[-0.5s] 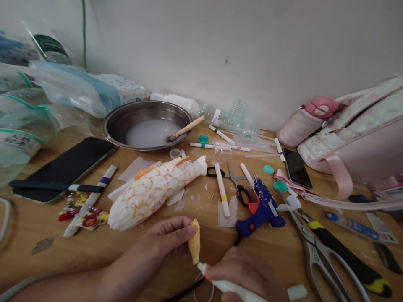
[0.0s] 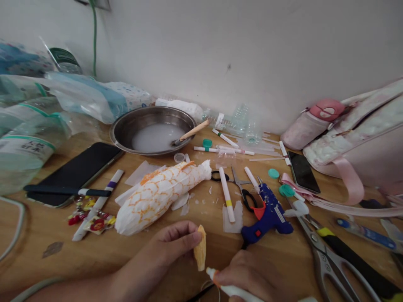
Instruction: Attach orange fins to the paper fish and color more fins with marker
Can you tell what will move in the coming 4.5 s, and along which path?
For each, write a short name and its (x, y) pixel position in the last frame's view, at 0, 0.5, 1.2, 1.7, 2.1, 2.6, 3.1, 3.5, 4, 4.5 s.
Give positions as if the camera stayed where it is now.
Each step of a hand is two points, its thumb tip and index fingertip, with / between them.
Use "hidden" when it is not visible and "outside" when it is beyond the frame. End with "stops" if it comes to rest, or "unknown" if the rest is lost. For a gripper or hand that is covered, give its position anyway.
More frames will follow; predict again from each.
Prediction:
white marker with orange band: hidden (236, 297) (238, 287) (229, 253) (243, 268) (263, 287) (258, 301) outside outside (264, 296)
orange paper fin: (200, 247) (201, 248) (208, 272) (214, 235) (215, 240) stops
white paper fin: (180, 202) (180, 202) (180, 202) (188, 219) (197, 236) (212, 266) (209, 278) (207, 288) (209, 278) (206, 283)
left hand: (207, 234)/(200, 249) (209, 235)/(201, 246) (214, 266)/(206, 255) unknown

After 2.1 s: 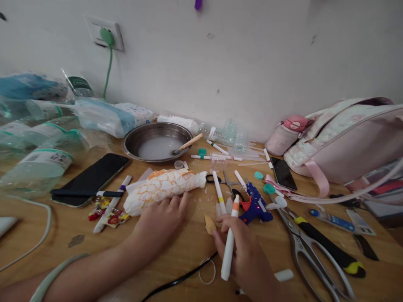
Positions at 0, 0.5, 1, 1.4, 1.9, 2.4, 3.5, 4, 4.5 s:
white marker with orange band: (230, 239) (242, 244) (237, 250) (245, 253) (247, 251) (242, 248) (239, 250) (236, 250) (237, 247)
white paper fin: (196, 222) (207, 240) (205, 246) (204, 252) (205, 247) (203, 248) (203, 247) (201, 249) (204, 243)
left hand: (169, 209)/(187, 200) (203, 243)/(206, 232) (206, 244)/(197, 256) (206, 246)/(198, 254) (208, 252)/(197, 254) (215, 236)/(202, 245) (209, 233)/(195, 242) (209, 231)/(197, 240) (215, 240)/(204, 249)
right hand: (218, 232)/(221, 233) (214, 237)/(227, 237) (212, 239)/(224, 240) (213, 243)/(227, 242) (215, 238)/(228, 240) (213, 238)/(226, 238) (212, 238)/(223, 240) (210, 242)/(222, 242) (211, 237)/(223, 238)

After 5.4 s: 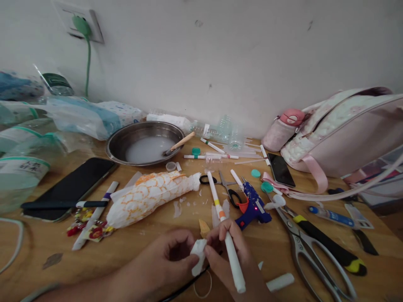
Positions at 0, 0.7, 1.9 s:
left hand: (209, 260)/(190, 260) (206, 241)/(191, 255) (204, 250)/(194, 259)
right hand: (203, 253)/(219, 244) (199, 249)/(218, 241) (205, 237)/(219, 242)

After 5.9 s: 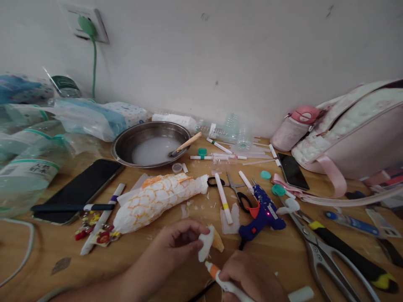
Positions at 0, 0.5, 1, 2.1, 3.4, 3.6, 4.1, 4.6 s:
left hand: (206, 245)/(207, 235) (210, 244)/(205, 233) (211, 246)/(204, 237) (208, 244)/(202, 236) (206, 241)/(206, 244) (207, 243)/(211, 246) (204, 241)/(214, 242) (204, 241)/(206, 246)
right hand: (221, 297)/(220, 281) (222, 301)/(220, 287) (223, 301)/(220, 287) (222, 293)/(218, 281) (224, 298)/(219, 282) (217, 296)/(214, 283) (213, 295)/(214, 277) (221, 291)/(217, 283)

